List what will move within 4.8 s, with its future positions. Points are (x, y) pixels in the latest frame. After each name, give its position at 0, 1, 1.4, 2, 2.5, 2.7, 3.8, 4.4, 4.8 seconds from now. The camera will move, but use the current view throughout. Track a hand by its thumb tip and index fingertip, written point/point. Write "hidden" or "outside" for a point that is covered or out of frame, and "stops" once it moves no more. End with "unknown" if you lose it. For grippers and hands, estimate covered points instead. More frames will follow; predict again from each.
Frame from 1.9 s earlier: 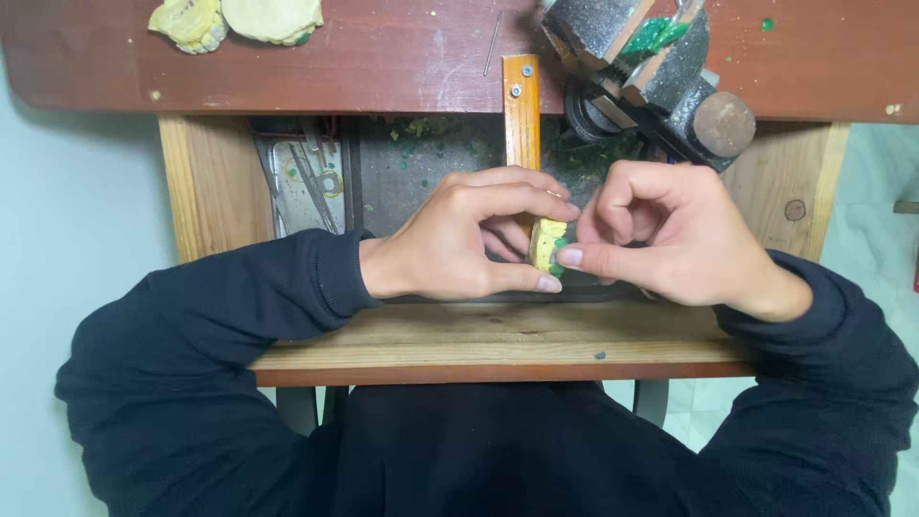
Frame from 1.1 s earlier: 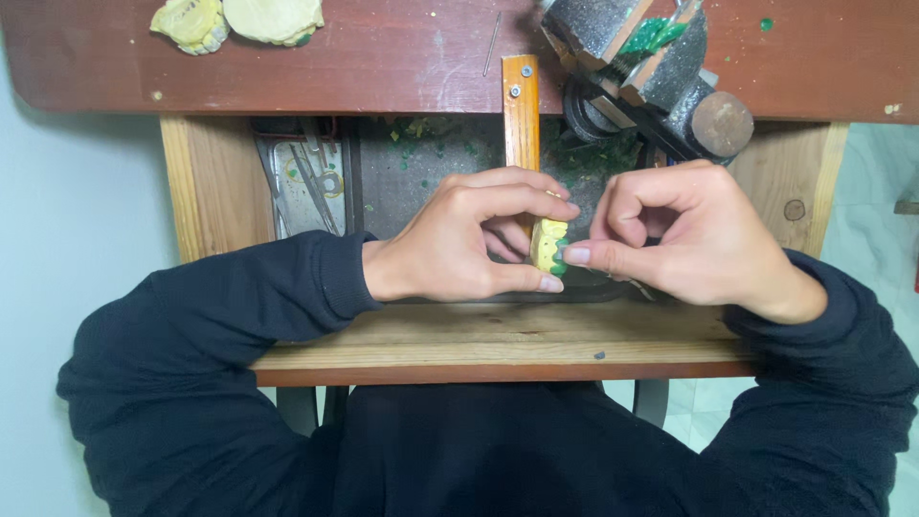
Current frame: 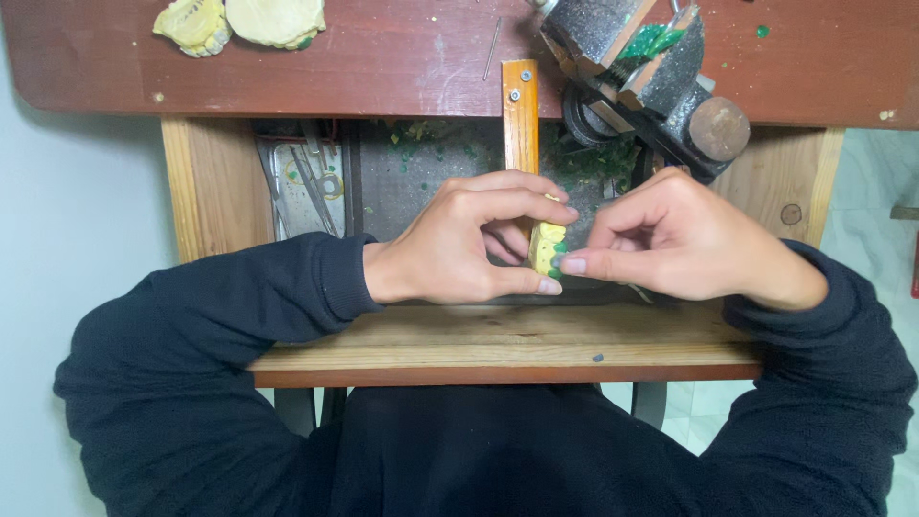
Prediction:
small folded grey sandpaper piece: (561, 261) (562, 263) (542, 260) (562, 245) (577, 249) (545, 257) (555, 259) (556, 262) (548, 259)
right hand: (569, 271)/(595, 283) (569, 271)/(606, 287) (546, 262)/(583, 281) (569, 251)/(599, 270) (586, 252)/(618, 276) (553, 267)/(577, 284) (559, 268)/(599, 286) stops

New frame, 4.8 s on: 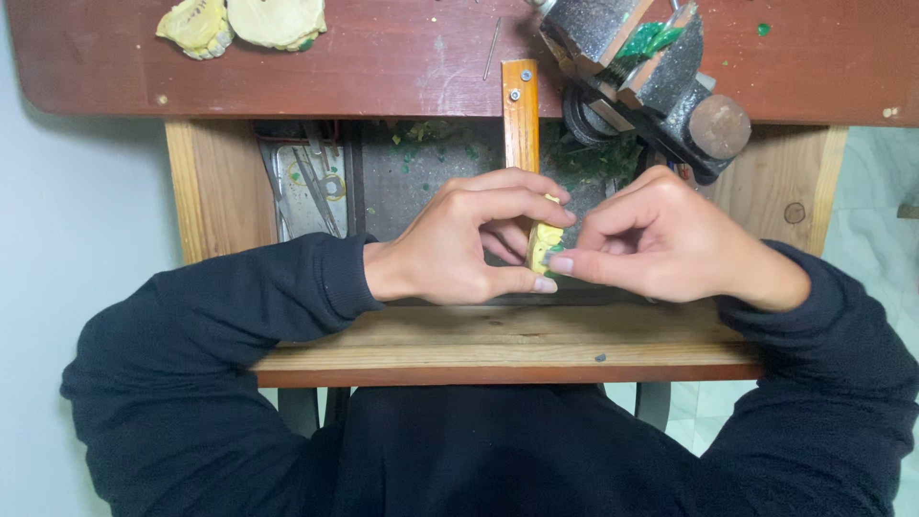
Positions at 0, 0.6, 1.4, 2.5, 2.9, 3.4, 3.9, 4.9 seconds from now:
small folded grey sandpaper piece: (549, 258) (573, 252) (578, 223) (583, 215) (574, 221) (574, 223) (579, 207) (576, 208)
left hand: (550, 289)/(569, 225) (545, 292)/(568, 228) (547, 292)/(568, 219) (569, 267)/(563, 226) (562, 254)/(554, 220) (563, 256)/(552, 223) stops
right hand: (555, 267)/(595, 281) (580, 262)/(622, 278) (583, 236)/(585, 200) (596, 243)/(590, 226) (588, 257)/(573, 238) (592, 267)/(572, 246) (596, 248)/(578, 229) (600, 246)/(577, 228)

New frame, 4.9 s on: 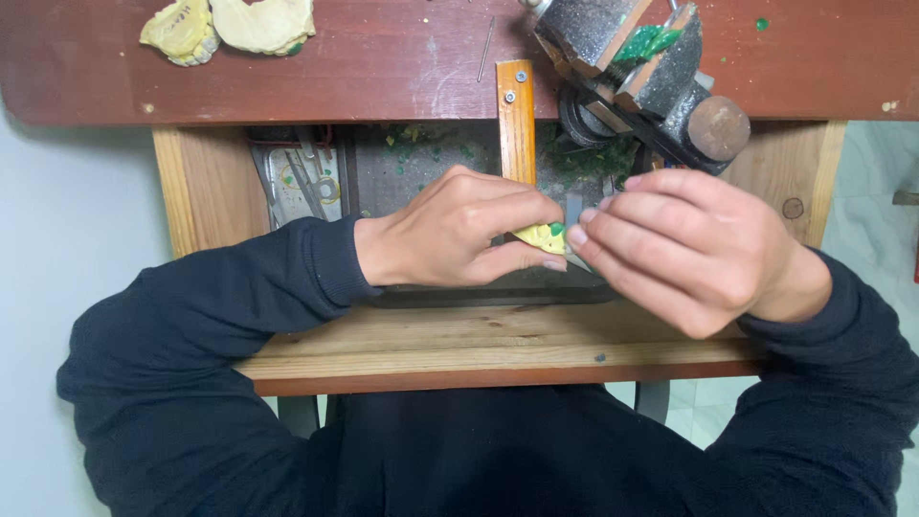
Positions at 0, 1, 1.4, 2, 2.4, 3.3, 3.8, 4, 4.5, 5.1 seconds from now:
small folded grey sandpaper piece: (573, 213) (577, 214) (595, 222) (564, 220) (563, 222) (569, 221) (576, 207) (585, 200) (582, 212) (563, 226)
left hand: (564, 264)/(550, 225) (552, 272)/(553, 238) (543, 278)/(555, 234) (547, 275)/(540, 239) (547, 270)/(543, 233) (550, 283)/(542, 233) (550, 283)/(548, 237) (550, 279)/(549, 238) (547, 272)/(551, 236) (545, 271)/(547, 237)
right hand: (598, 251)/(574, 232) (592, 263)/(568, 247) (617, 245)/(604, 240) (588, 268)/(569, 255) (581, 280)/(559, 256) (581, 271)/(564, 252) (589, 252)/(573, 234) (595, 239)/(585, 226) (600, 243)/(583, 224) (586, 278)/(559, 252)

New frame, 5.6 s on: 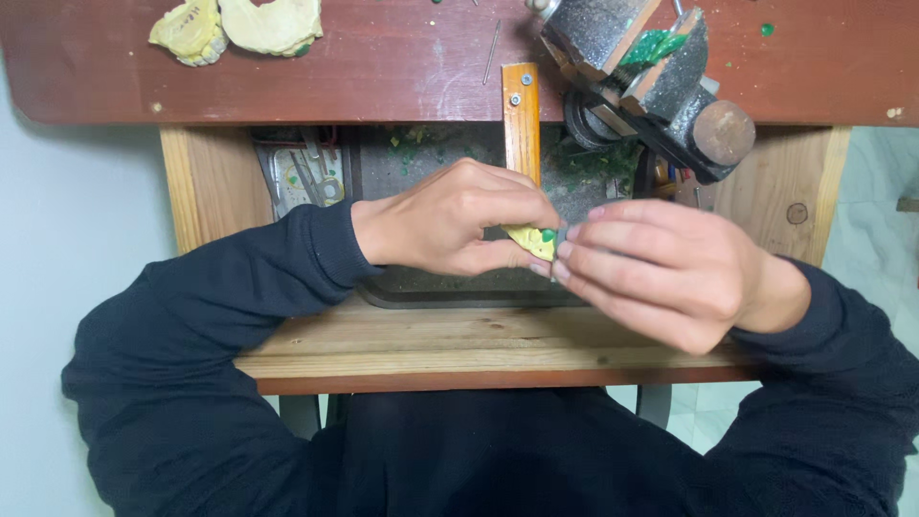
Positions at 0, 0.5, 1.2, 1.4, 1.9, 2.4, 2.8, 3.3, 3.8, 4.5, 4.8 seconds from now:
yellow dental cast with green wax teeth: (534, 241) (538, 244) (533, 245) (534, 244) (540, 246) (542, 247) (545, 248) (543, 252) (539, 250) (524, 269) (518, 267)
small folded grey sandpaper piece: (563, 236) (571, 214) (558, 239) (562, 234) (574, 208) (583, 215) (602, 221) (566, 245) (552, 245) (552, 247) (536, 244)
left hand: (548, 268)/(552, 240) (551, 273)/(548, 241) (548, 268)/(545, 243) (548, 268)/(545, 243) (551, 275)/(553, 239) (546, 278)/(556, 243) (543, 279)/(556, 239) (541, 285)/(558, 244) (544, 281)/(555, 249) (565, 282)/(526, 245) (564, 286)/(520, 244)
right hand: (584, 291)/(558, 273) (603, 267)/(571, 242) (581, 293)/(553, 273) (586, 288)/(558, 269) (606, 270)/(569, 231) (604, 252)/(581, 235) (623, 221)/(607, 217) (580, 253)/(570, 222) (571, 254)/(562, 232) (561, 263)/(566, 236) (551, 262)/(558, 234)

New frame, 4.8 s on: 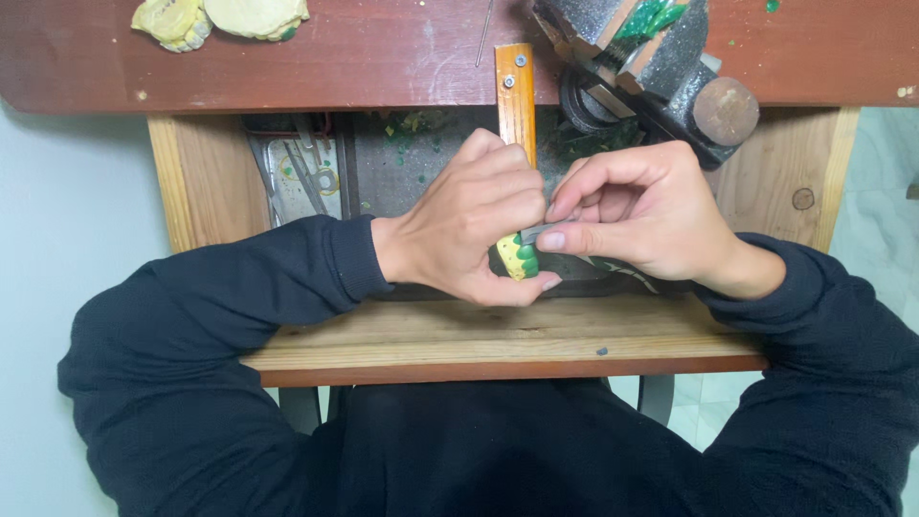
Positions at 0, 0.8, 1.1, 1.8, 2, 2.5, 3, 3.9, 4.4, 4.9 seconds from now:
left hand: (564, 275)/(519, 232) (543, 252)/(513, 236) (547, 258)/(518, 236) (547, 258)/(517, 239) (547, 258)/(507, 239) (546, 256)/(509, 238) (548, 250)/(516, 239) (546, 254)/(514, 236) (540, 256)/(513, 234) (539, 258)/(507, 234)
right hand: (551, 251)/(557, 222) (535, 255)/(554, 237) (546, 260)/(571, 245) (537, 264)/(560, 252) (528, 258)/(558, 246) (528, 258)/(558, 250) (524, 254)/(555, 250) (539, 253)/(567, 244) (552, 245)/(584, 234) (552, 239)/(543, 210)

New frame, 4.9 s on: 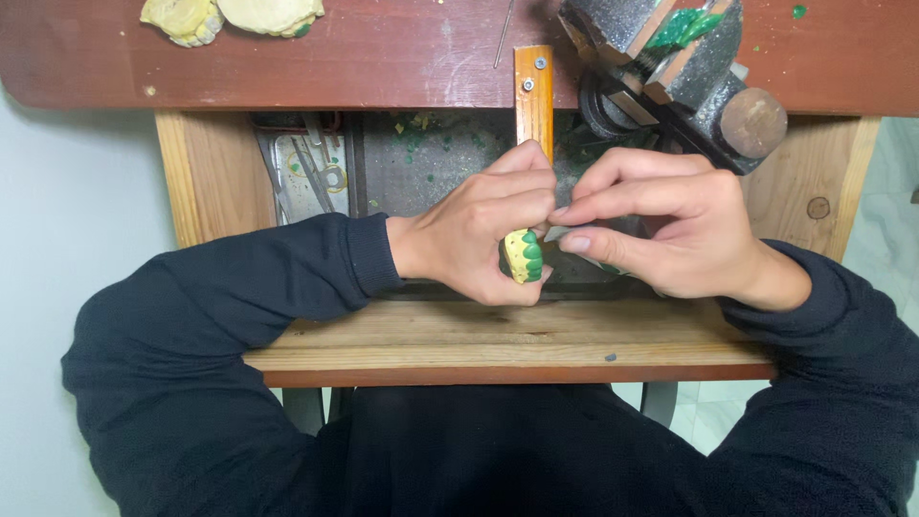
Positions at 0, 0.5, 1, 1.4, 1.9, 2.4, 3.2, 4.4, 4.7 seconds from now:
yellow dental cast with green wax teeth: (523, 256) (524, 257) (523, 257) (519, 248) (535, 225) (527, 232) (531, 240) (539, 240) (540, 237)
small folded grey sandpaper piece: (557, 233) (606, 228) (597, 214) (637, 224) (598, 246) (580, 242) (570, 242) (566, 240) (565, 236)
left hand: (554, 264)/(523, 239) (545, 261)/(523, 239) (542, 268)/(526, 240) (519, 278)/(543, 215) (511, 261)/(594, 180) (525, 270)/(573, 221) (536, 271)/(569, 222) (538, 262)/(570, 218) (537, 262)/(568, 216)
right hand: (569, 245)/(560, 215) (598, 241)/(569, 238) (619, 201)/(613, 188) (628, 253)/(633, 245) (615, 268)/(613, 261) (591, 259)/(588, 252) (583, 254)/(595, 232) (557, 250)/(584, 241) (568, 251)/(587, 233)

